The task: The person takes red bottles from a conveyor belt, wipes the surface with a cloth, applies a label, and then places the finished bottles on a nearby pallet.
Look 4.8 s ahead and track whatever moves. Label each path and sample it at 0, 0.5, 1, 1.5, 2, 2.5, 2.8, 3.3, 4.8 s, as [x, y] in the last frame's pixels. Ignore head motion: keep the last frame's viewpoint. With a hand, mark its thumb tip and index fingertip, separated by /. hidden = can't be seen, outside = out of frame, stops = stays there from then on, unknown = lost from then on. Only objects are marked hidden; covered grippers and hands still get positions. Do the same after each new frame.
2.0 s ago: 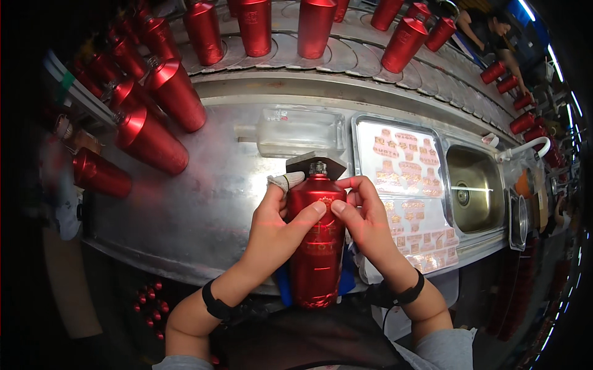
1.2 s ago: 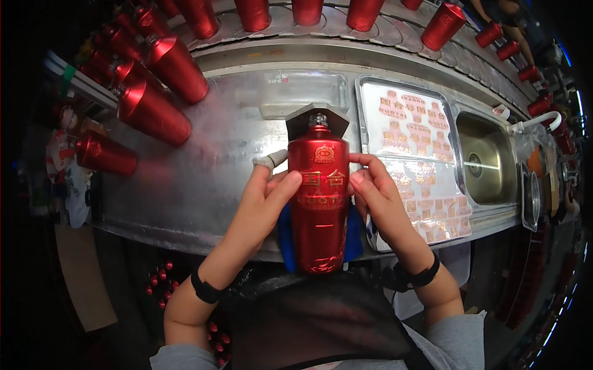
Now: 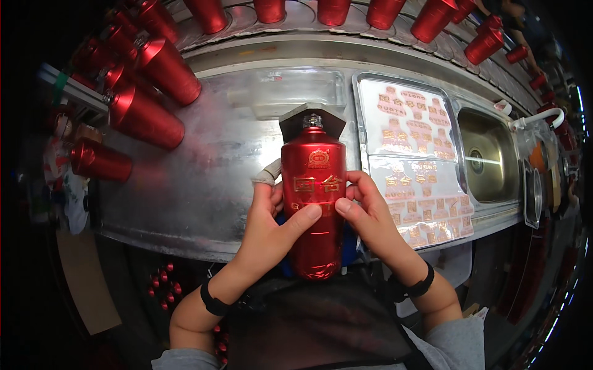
blue cloth-covered scraper: hidden hidden [391, 192] [337, 104] [349, 150] [323, 202] [339, 218] [341, 198] [299, 228]
left hand: [315, 206]/[291, 167] [292, 200]/[288, 165] [312, 213]/[293, 170] [312, 218]/[290, 173] [312, 215]/[295, 173] [294, 206]/[286, 167] [304, 209]/[291, 171] [305, 206]/[288, 169] [277, 217]/[273, 179]
right hand: [332, 202]/[337, 176] [337, 201]/[338, 175] [397, 169]/[387, 156] [333, 119]/[333, 97] [345, 162]/[338, 145] [338, 226]/[326, 205] [336, 229]/[341, 208] [344, 186]/[351, 174] [309, 253]/[288, 236]

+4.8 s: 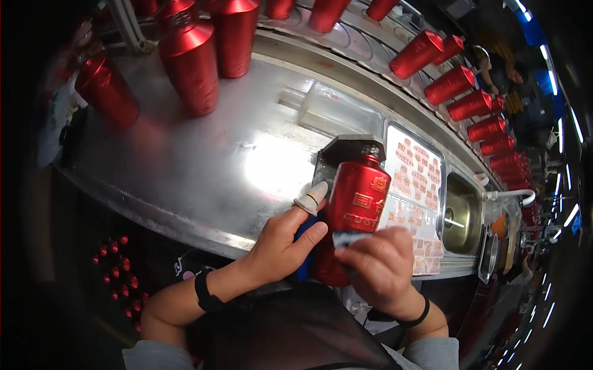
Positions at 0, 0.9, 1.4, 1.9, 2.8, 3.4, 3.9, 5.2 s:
blue cloth-covered scraper: [353, 240] [369, 225] [380, 230] [384, 241] [371, 234] [366, 238] [369, 237] [376, 239]
left hand: [322, 225]/[318, 190] [319, 232]/[320, 187] [332, 252]/[338, 213] [359, 247]/[361, 223] [357, 232]/[355, 200] [345, 229]/[340, 203] [344, 228]/[344, 199] [321, 254]/[325, 213]
right hand: [352, 262]/[348, 245] [368, 236]/[369, 213] [377, 224]/[384, 217] [387, 229]/[390, 226] [372, 223]/[373, 219] [366, 229]/[367, 223] [367, 228]/[369, 220] [380, 261]/[384, 246]

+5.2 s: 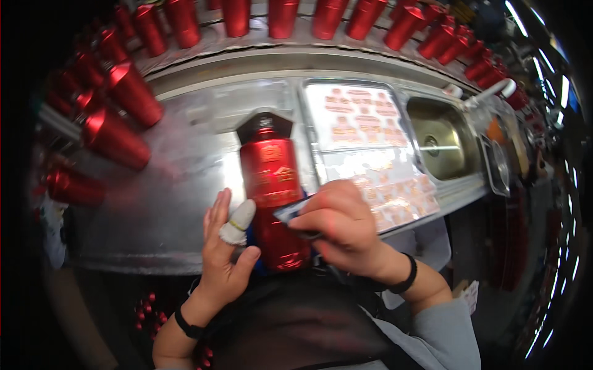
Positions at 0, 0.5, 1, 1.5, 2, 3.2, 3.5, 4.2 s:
blue cloth-covered scraper: [296, 216] [428, 214] [439, 204] [445, 185] [363, 239] [330, 241] stops
square gold decal label: hidden [420, 185] [431, 177] [431, 169] [322, 223] [289, 230] stops
left hand: [258, 248]/[248, 207] [252, 239]/[232, 196] [252, 233]/[232, 193] [243, 236]/[226, 198] [255, 230]/[245, 186] unknown
right hand: [319, 237]/[302, 223] [423, 185]/[422, 194] [433, 179]/[437, 183] [434, 171]/[440, 172] [336, 237]/[337, 235] [297, 244]/[316, 235] unknown

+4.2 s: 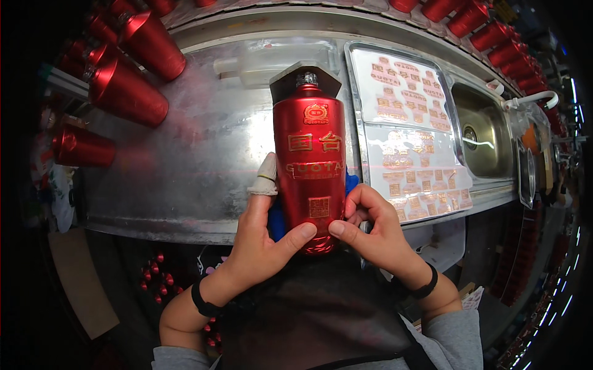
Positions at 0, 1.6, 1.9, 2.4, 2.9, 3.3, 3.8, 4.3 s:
right hand: [328, 228]/[349, 217] [326, 228]/[350, 216] [326, 228]/[349, 218] [327, 216]/[351, 214] [321, 222]/[350, 215] [321, 217]/[350, 215] [324, 211]/[352, 214] [323, 208]/[352, 214]

